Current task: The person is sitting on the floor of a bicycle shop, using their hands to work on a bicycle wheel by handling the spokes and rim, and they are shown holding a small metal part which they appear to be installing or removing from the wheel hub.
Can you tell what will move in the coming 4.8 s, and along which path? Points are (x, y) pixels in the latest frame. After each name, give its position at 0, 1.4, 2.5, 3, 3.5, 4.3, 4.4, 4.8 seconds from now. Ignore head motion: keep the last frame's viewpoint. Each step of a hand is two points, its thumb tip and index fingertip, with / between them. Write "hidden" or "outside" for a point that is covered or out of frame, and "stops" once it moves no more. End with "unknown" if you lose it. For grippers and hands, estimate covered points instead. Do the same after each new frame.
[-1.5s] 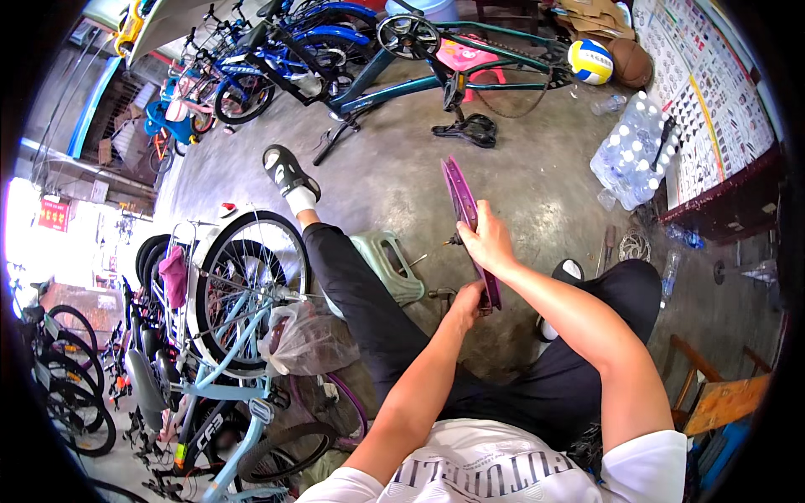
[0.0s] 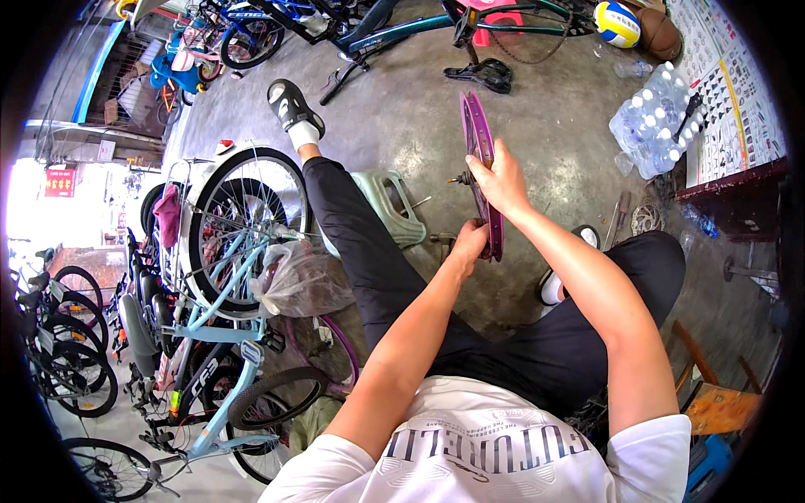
purple spoked bicycle wheel: (481, 176) (499, 190) (486, 177) stops
left hand: (491, 224)/(494, 228) (512, 252)/(511, 254) (505, 243)/(505, 238) (508, 241)/(512, 238) (514, 236)/(513, 240) (517, 238)/(515, 236) stops
right hand: (469, 157)/(486, 160) (503, 153)/(528, 132) (511, 152)/(520, 143) (510, 155)/(519, 146) (505, 155)/(513, 144) (504, 152)/(512, 141) stops

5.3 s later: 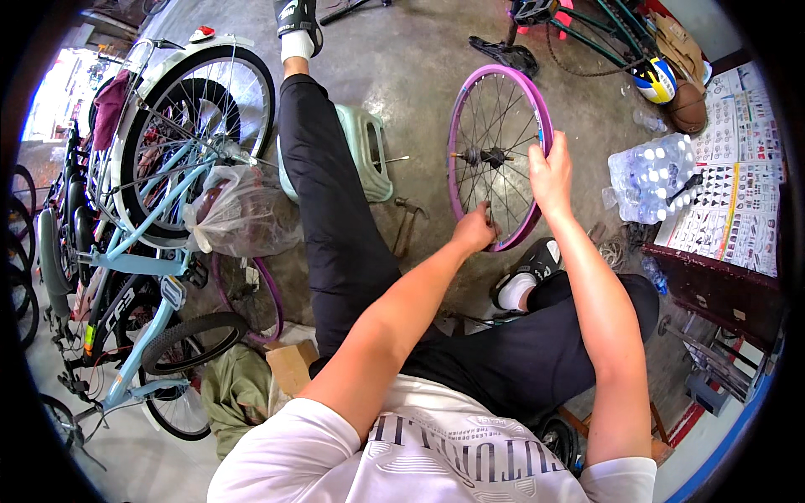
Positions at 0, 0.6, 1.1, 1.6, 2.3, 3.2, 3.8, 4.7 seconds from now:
left hand: (499, 232)/(487, 211) (494, 232)/(480, 220) (504, 223)/(495, 233) (503, 226)/(485, 211) (505, 229)/(489, 210) (498, 227)/(500, 218) stops

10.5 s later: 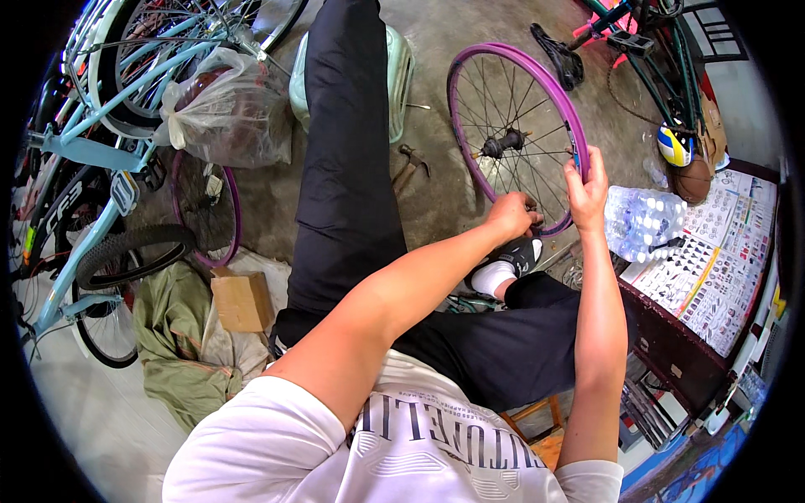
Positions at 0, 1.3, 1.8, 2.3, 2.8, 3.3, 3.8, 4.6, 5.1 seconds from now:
purple spoked bicycle wheel: (516, 140) (516, 138) (533, 138) stops
round metal spoke wrench: (533, 223) (535, 220) (516, 214) hidden hidden hidden (518, 211) stops
left hand: (538, 218)/(530, 209) (538, 212)/(536, 216) (529, 214)/(523, 205) (524, 206)/(515, 189) (523, 207)/(517, 191) (522, 207)/(516, 196) (528, 214)/(523, 209) (526, 216)/(522, 199) (527, 214)/(524, 201)

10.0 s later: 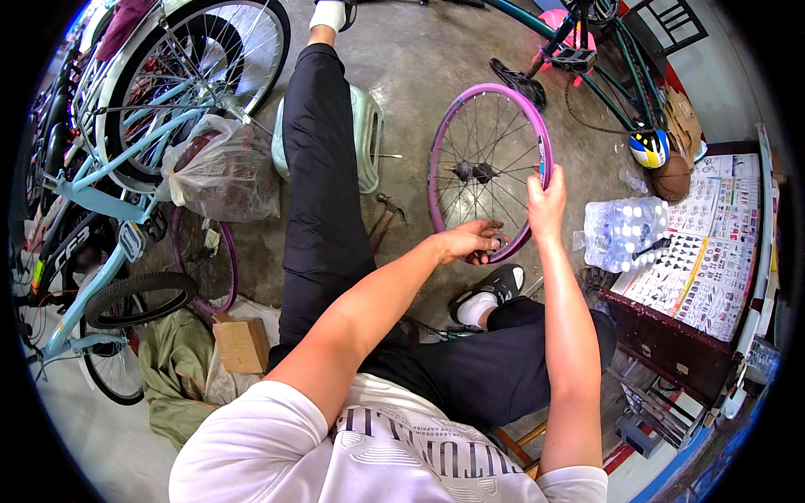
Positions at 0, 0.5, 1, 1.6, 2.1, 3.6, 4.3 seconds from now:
round metal spoke wrench: (494, 239) (494, 236) (489, 240) (478, 225) (474, 228) (494, 245) (494, 239)
left hand: (497, 245)/(502, 228) (503, 246)/(492, 232) (492, 240)/(491, 237) (478, 225)/(490, 227) (478, 226)/(487, 238) (497, 239)/(496, 241) (502, 247)/(493, 227)

